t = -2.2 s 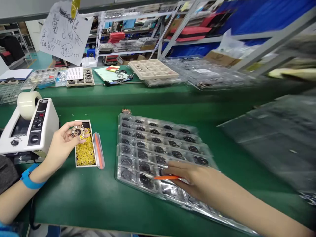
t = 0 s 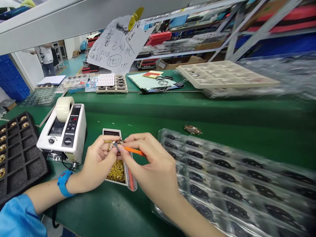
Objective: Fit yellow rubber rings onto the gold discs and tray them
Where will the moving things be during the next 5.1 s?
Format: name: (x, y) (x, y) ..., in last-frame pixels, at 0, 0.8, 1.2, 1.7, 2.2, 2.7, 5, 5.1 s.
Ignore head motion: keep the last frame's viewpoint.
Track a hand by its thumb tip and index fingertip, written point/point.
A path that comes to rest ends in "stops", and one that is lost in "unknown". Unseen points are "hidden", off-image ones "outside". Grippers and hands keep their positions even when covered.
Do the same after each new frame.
orange plastic stick: (134, 151) (151, 186) (150, 179) (151, 182) (149, 179) (156, 181) hidden (171, 160)
rose-gold watch case: (117, 146) (120, 153) (119, 155) (119, 158) (119, 155) (118, 160) hidden (133, 141)
round metal case back: (117, 146) (120, 153) (119, 155) (119, 158) (119, 155) (118, 160) hidden (132, 141)
left hand: (125, 149)/(120, 141) (123, 155)/(115, 152) (123, 158)/(123, 147) (121, 160)/(127, 150) (120, 158)/(123, 150) (130, 162)/(115, 158) (51, 161)/(52, 167) (54, 165)/(55, 172)
right hand: (124, 145)/(124, 150) (131, 158)/(122, 161) (128, 152)/(125, 155) (129, 159)/(125, 160) (128, 154)/(126, 158) (130, 158)/(129, 169) unknown

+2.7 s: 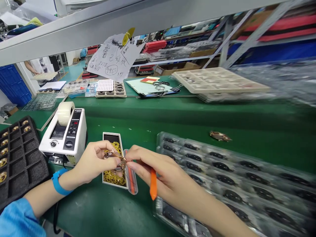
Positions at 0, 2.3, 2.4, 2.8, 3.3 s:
orange plastic stick: (154, 182) hidden (168, 162) (166, 155) (161, 154)
rose-gold watch case: (118, 162) hidden (131, 145) (126, 147) (130, 154)
round metal case back: (118, 162) hidden (131, 144) (126, 146) (129, 153)
left hand: (129, 164)/(115, 160) (53, 163)/(54, 170) (56, 167)/(57, 175) (68, 151)/(70, 157) (124, 155)/(119, 164)

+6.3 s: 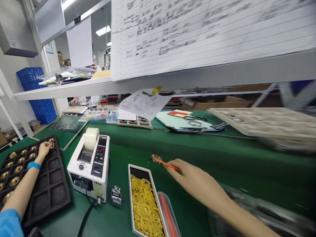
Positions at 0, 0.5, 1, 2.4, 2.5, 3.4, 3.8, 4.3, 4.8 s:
orange plastic stick: (170, 166) outside outside outside outside (193, 234) (192, 220) (233, 216) (196, 192)
rose-gold watch case: (156, 159) (201, 170) stops
rose-gold watch case: (51, 145) (158, 206) (164, 192) (175, 208) (174, 208) (156, 198) (164, 204) (151, 184) (149, 179)
yellow rubber ring: hidden hidden (161, 193) (173, 209) (172, 210) (156, 198) (167, 200) (183, 203) hidden
left hand: (55, 138)/(54, 137) (164, 202)/(153, 187) (169, 194)/(163, 181) (185, 213)/(176, 194) (182, 211)/(174, 193) (169, 205)/(167, 194) (160, 212)/(175, 194) (162, 197)/(152, 178) (157, 189)/(147, 173)
right hand: (166, 164)/(166, 169) (282, 214)/(215, 209) (206, 216)/(186, 211) outside/(182, 223) outside/(176, 228) (180, 208)/(169, 210) (174, 202)/(168, 205) (187, 203)/(196, 215) (173, 189)/(170, 195)

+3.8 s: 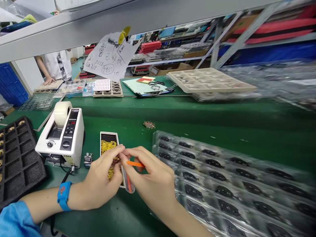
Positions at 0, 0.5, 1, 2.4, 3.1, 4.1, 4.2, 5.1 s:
orange plastic stick: (136, 165) (161, 154) (142, 142) (166, 147) (139, 147) (129, 149) (129, 148) (143, 171)
rose-gold watch case: (118, 159) (109, 146) (105, 142) (114, 151) (116, 150) (111, 151) (112, 152) (116, 157)
round metal case back: hidden hidden hidden (144, 146) (116, 150) (111, 151) (112, 152) (116, 157)
yellow rubber ring: (120, 155) (131, 154) hidden hidden hidden hidden hidden hidden
left hand: (115, 165)/(126, 148) (118, 153)/(112, 140) (113, 149)/(106, 137) (119, 158)/(121, 142) (116, 157)/(121, 140) (116, 148)/(111, 145) (116, 149)/(113, 147) (123, 156)/(119, 150)
right hand: (125, 155)/(121, 158) (134, 153)/(139, 160) (127, 144)/(125, 149) (148, 144)/(146, 151) (119, 147)/(122, 155) (115, 147)/(114, 151) (115, 147)/(117, 154) (122, 150)/(120, 152)

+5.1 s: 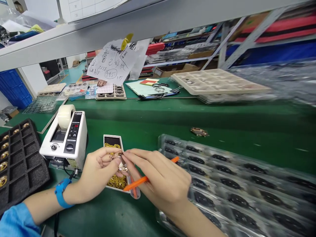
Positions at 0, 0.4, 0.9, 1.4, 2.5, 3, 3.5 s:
left hand: (127, 161)/(123, 154) (121, 164)/(124, 155) (119, 163)/(126, 157) (119, 163)/(125, 158) (129, 163)/(121, 160) (129, 163)/(121, 161) (128, 160)/(118, 158)
right hand: (127, 155)/(125, 156) (126, 160)/(122, 161) (127, 162)/(123, 161) (126, 160)/(122, 161) (131, 158)/(129, 168) (122, 159)/(129, 176) (123, 157)/(135, 176)

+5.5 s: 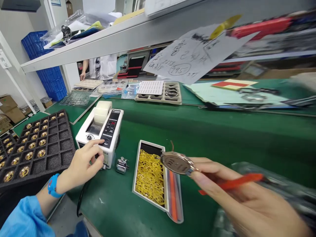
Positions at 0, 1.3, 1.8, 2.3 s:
orange plastic stick: (231, 184) (217, 177) (219, 178) (225, 183)
rose-gold watch case: (178, 163) (178, 169) (176, 169) (173, 180)
round metal case back: (177, 163) (178, 169) (176, 169) (173, 180)
left hand: (100, 156)/(100, 162) (175, 162)/(158, 166) (163, 151)/(163, 157) (198, 201)/(201, 181)
right hand: (189, 171)/(183, 175) (193, 170)/(185, 181) (194, 170)/(182, 180) (194, 180)/(182, 192)

